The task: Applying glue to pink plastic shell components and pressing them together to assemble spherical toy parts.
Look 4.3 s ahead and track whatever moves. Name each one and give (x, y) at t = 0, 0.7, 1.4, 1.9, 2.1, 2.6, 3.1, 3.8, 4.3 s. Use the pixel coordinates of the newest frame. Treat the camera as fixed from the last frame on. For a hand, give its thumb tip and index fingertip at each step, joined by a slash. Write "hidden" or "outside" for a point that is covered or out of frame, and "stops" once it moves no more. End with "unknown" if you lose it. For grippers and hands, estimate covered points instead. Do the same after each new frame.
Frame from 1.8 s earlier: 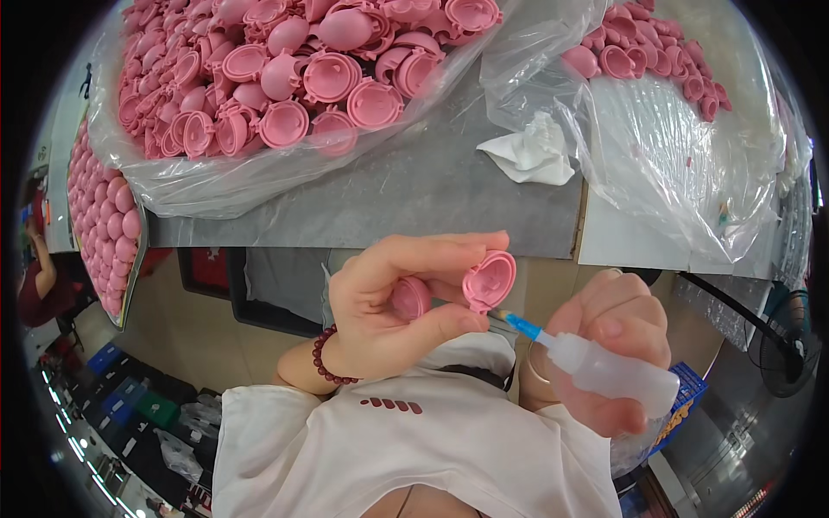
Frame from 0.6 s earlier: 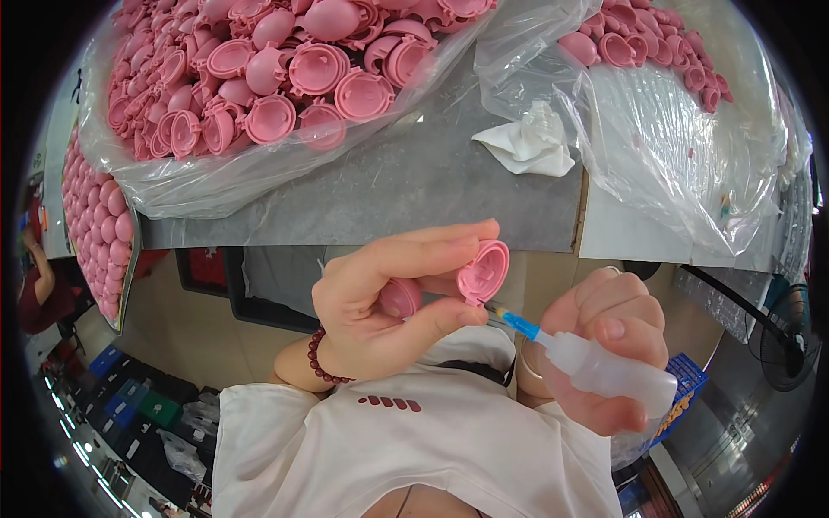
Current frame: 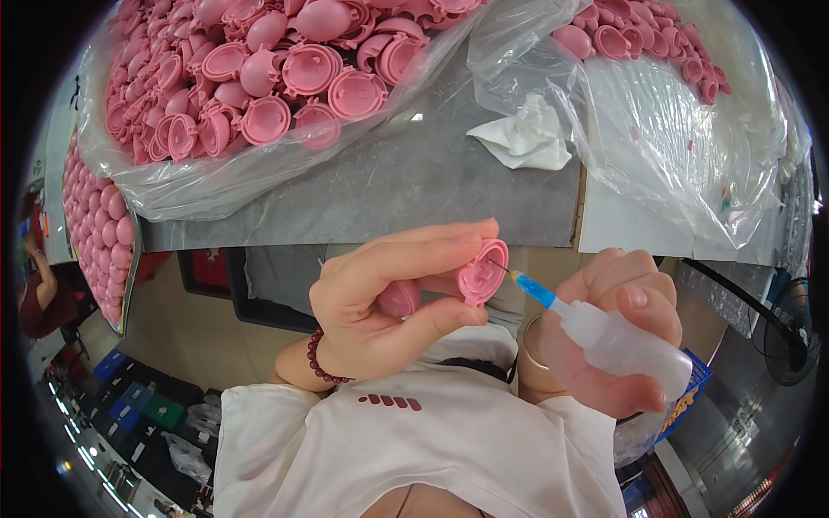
glue bottle with blue nozzle: (627, 347) (666, 342) (740, 263) (755, 240) stops
large pink half shell: (483, 272) (480, 265) (477, 305) (418, 238) (438, 253) (438, 258) (501, 271) (498, 276) (498, 294)
large pink half shell: (399, 298) (404, 303) (428, 293) (402, 280) (392, 275) (379, 277) (407, 288) (431, 281) (427, 285)
small pink shell cap: hidden hidden hidden hidden hidden (674, 132) (580, 285) (503, 266) (494, 285)
left hand: (475, 311)/(473, 243) (474, 299)/(467, 243) (438, 336)/(472, 246) (397, 276)/(383, 178) (427, 293)/(412, 194) (428, 295)/(420, 208) (482, 304)/(498, 234) (509, 339)/(516, 231) (500, 359)/(504, 266)
right hand: (637, 437)/(635, 283) (679, 415)/(717, 303) (750, 230)/(758, 237) (773, 266)/(784, 284) (732, 124)/(744, 109) (673, 141)/(674, 113) (570, 302)/(589, 250) (519, 305)/(529, 302) (671, 286)/(678, 277)

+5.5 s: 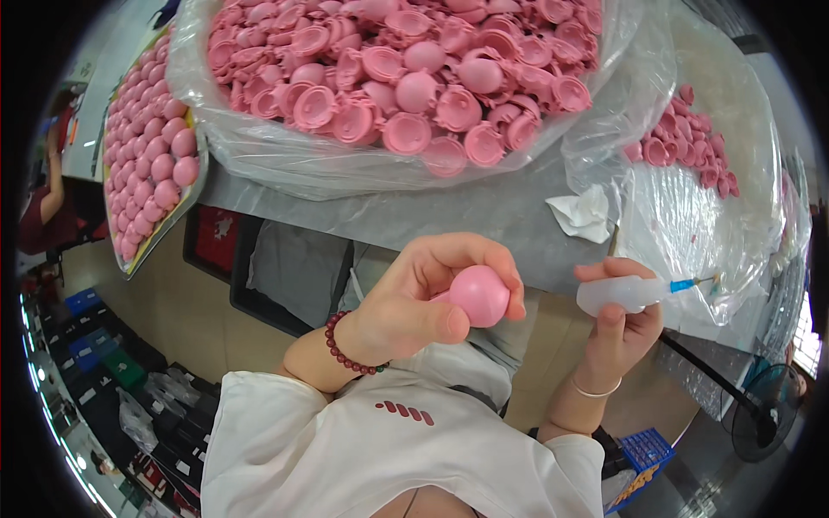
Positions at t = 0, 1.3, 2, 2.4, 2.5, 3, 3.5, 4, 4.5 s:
glue bottle with blue nozzle: (622, 294) (610, 311) (646, 379) (629, 372) (639, 377) (638, 364) (674, 373) (732, 329) (734, 323)
large pink half shell: (442, 299) (542, 290) (541, 304) (542, 303) (545, 307) (539, 308) (541, 296) (500, 291) (537, 333)
left hand: (460, 335)/(505, 272) (530, 318)/(552, 254) (529, 345)/(536, 271) (526, 346)/(534, 271) (527, 349)/(537, 274) (523, 347)/(535, 279) (519, 326)/(534, 260) (484, 304)/(502, 240) (517, 364)/(525, 285)
right hand: (627, 316)/(625, 258) (622, 339)/(580, 272) (626, 444)/(645, 339) (619, 445)/(620, 331) (622, 443)/(627, 332) (635, 427)/(633, 316) (676, 415)/(697, 351) (728, 325)/(735, 327) (734, 210)/(743, 193)

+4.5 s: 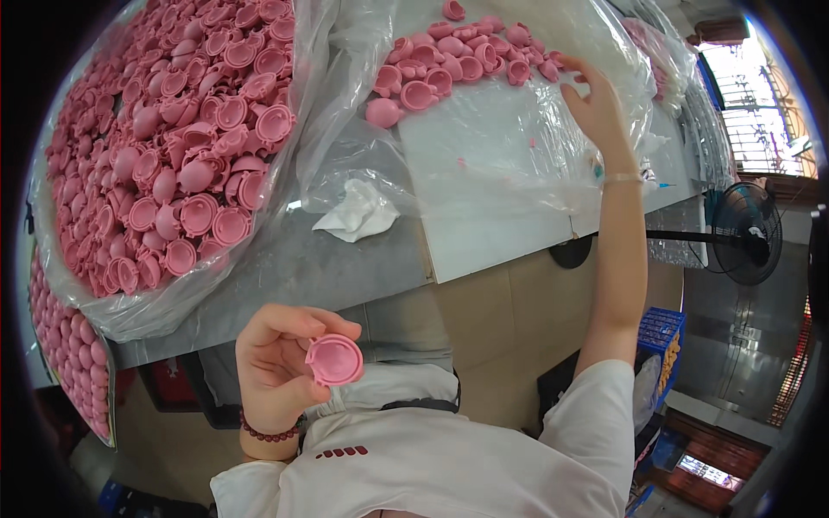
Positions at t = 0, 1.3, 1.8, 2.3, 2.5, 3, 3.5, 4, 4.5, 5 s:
glue bottle with blue nozzle: (648, 183) (648, 183) (648, 183) (648, 183) (650, 185) (655, 205) (520, 248) (443, 326) (469, 291) (449, 377)
large pink half shell: (334, 360) (381, 324) (369, 327) (304, 339) (286, 339) (86, 334) hidden hidden hidden hidden
small pink shell cap: hidden (387, 317) (369, 320) hidden hidden hidden hidden hidden hidden hidden
large pink half shell: (144, 214) (144, 214) (144, 214) (144, 214) (144, 214) (144, 214) (115, 282) (375, 343) (326, 338) (331, 328)
left hand: (323, 397)/(304, 324) (375, 352)/(360, 308) (382, 363)/(361, 304) (281, 366)/(319, 303) (248, 360)/(304, 299) (97, 341)/(80, 327) (129, 282)/(114, 262) (339, 364)/(334, 333) (317, 367)/(319, 304) (331, 365)/(310, 298)
right hand: (570, 83)/(571, 61) (392, 321)/(386, 286) (423, 317)/(437, 274) (643, 187)/(659, 190) (649, 176)/(660, 179) (664, 193)/(656, 182) (524, 269)/(521, 206) (471, 354)/(420, 288) (478, 325)/(459, 241) (458, 452)/(403, 337)

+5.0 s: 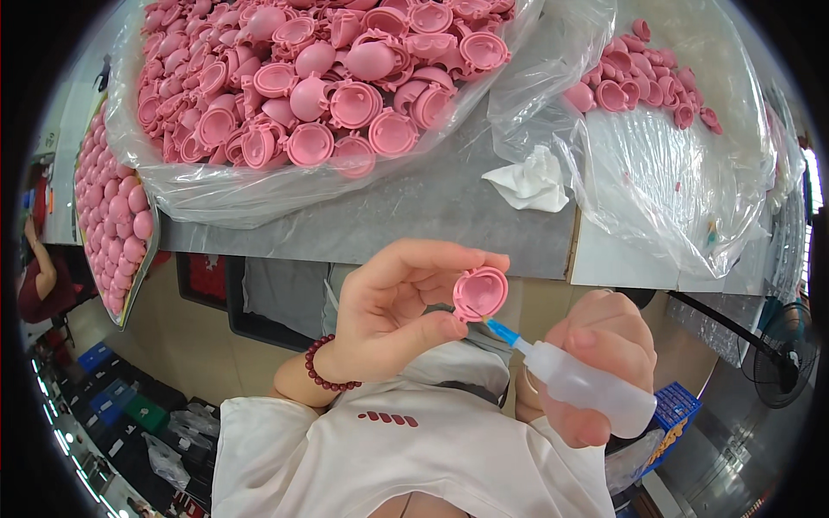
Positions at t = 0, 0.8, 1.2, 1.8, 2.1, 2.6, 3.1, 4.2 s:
glue bottle with blue nozzle: (591, 387) (606, 374) (609, 369) (748, 274) (737, 256) stops
large pink half shell: (481, 293) (485, 301) (475, 290) (481, 290) (403, 300) (441, 334) (472, 307) (510, 311)
small pink shell cap: hidden hidden hidden hidden hidden (703, 117) (666, 155) (510, 304)
left hand: (470, 336)/(468, 250) (480, 350)/(475, 266) (466, 334)/(460, 268) (446, 307)/(482, 234) (404, 351)/(393, 253) (448, 396)/(440, 304) (472, 352)/(480, 272) (504, 354)/(512, 281)
right hand: (581, 467)/(582, 335) (604, 449)/(598, 313) (609, 425)/(597, 307) (747, 272)/(758, 278) (736, 256)/(751, 266) (686, 113)/(697, 107) (665, 178)/(671, 150) (659, 305)/(684, 307)

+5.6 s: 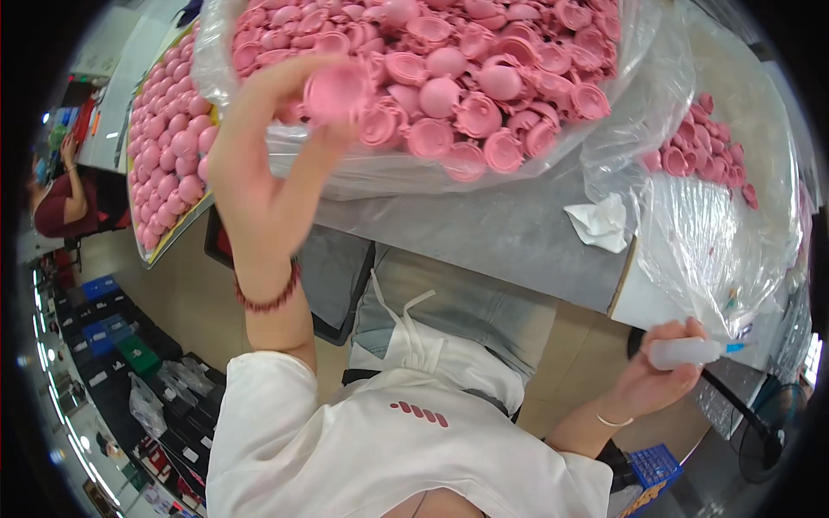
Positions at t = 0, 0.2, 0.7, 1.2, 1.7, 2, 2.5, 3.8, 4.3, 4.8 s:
glue bottle with blue nozzle: (684, 352) (632, 368) (619, 335) (675, 353) (638, 387) (646, 381) (658, 371) (745, 330) stops
large pink half shell: (338, 92) (551, 287) (557, 323) (558, 317) (557, 312) (559, 314) (554, 311) (567, 337) (552, 306) (560, 318)
small pink shell cap: hidden hidden hidden hidden hidden hidden hidden hidden (698, 215) (574, 320)
left hand: (374, 126)/(353, 74) (525, 291)/(545, 244) (545, 351)/(565, 299) (530, 351)/(559, 282) (536, 354)/(547, 281) (536, 356)/(548, 287) (532, 348)/(547, 287) (538, 366)/(566, 312) (528, 338)/(551, 279) (543, 333)/(570, 287)
right hand: (691, 371)/(691, 320) (652, 402)/(629, 309) (628, 368)/(600, 299) (672, 385)/(690, 315) (617, 469)/(630, 347) (627, 465)/(644, 342) (645, 435)/(654, 323) (718, 194)/(736, 171) (699, 228)/(705, 205) (569, 329)/(591, 301)

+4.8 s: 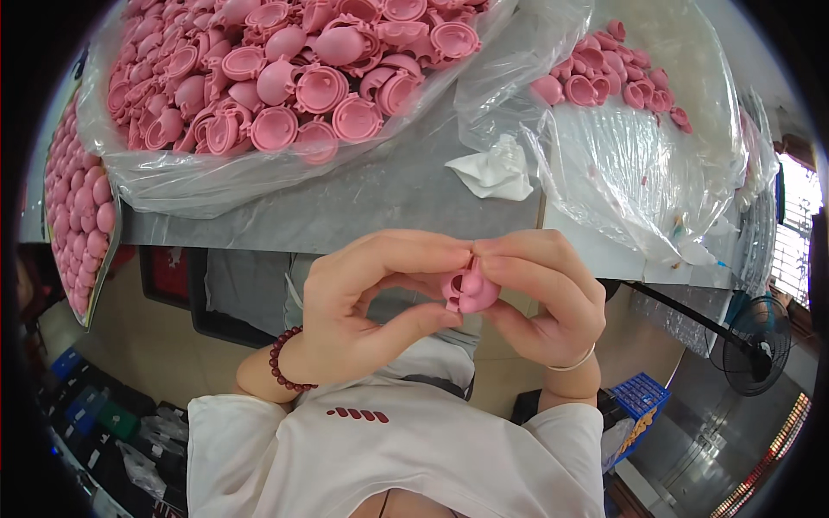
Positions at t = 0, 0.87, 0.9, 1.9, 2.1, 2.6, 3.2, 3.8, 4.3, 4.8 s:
glue bottle with blue nozzle: (696, 256) (696, 256) (696, 256) (499, 200) (535, 232) (494, 314) (544, 198) (575, 244) (574, 265) (501, 260)
crumpled white tissue: (494, 170) (494, 170) (494, 170) (488, 150) (461, 192) (415, 222) (456, 143) stops
large pink half shell: (459, 290) (439, 276) (440, 279) (370, 261) (370, 249) (404, 241) (93, 194) hidden hidden hidden
small pink shell cap: (479, 287) (440, 268) (440, 271) hidden hidden hidden hidden hidden hidden hidden
large pink half shell: hidden hidden hidden hidden hidden hidden hidden hidden (161, 114) (147, 87)
left hand: (446, 310)/(460, 254) (444, 314)/(439, 244) (443, 315)/(439, 243) (393, 330)/(374, 231) (399, 306)/(364, 215) (416, 256)/(412, 206) (117, 187)/(93, 170) (100, 135)/(90, 117) (165, 127)/(154, 121) (148, 111)/(144, 102)
right hand: (480, 297)/(490, 264) (700, 282)/(708, 287) (707, 283)/(713, 291) (489, 226)/(519, 183) (527, 252)/(531, 204) (486, 367)/(464, 280) (511, 205)/(540, 159) (577, 265)/(570, 210) (583, 291)/(570, 234) (505, 294)/(499, 238)

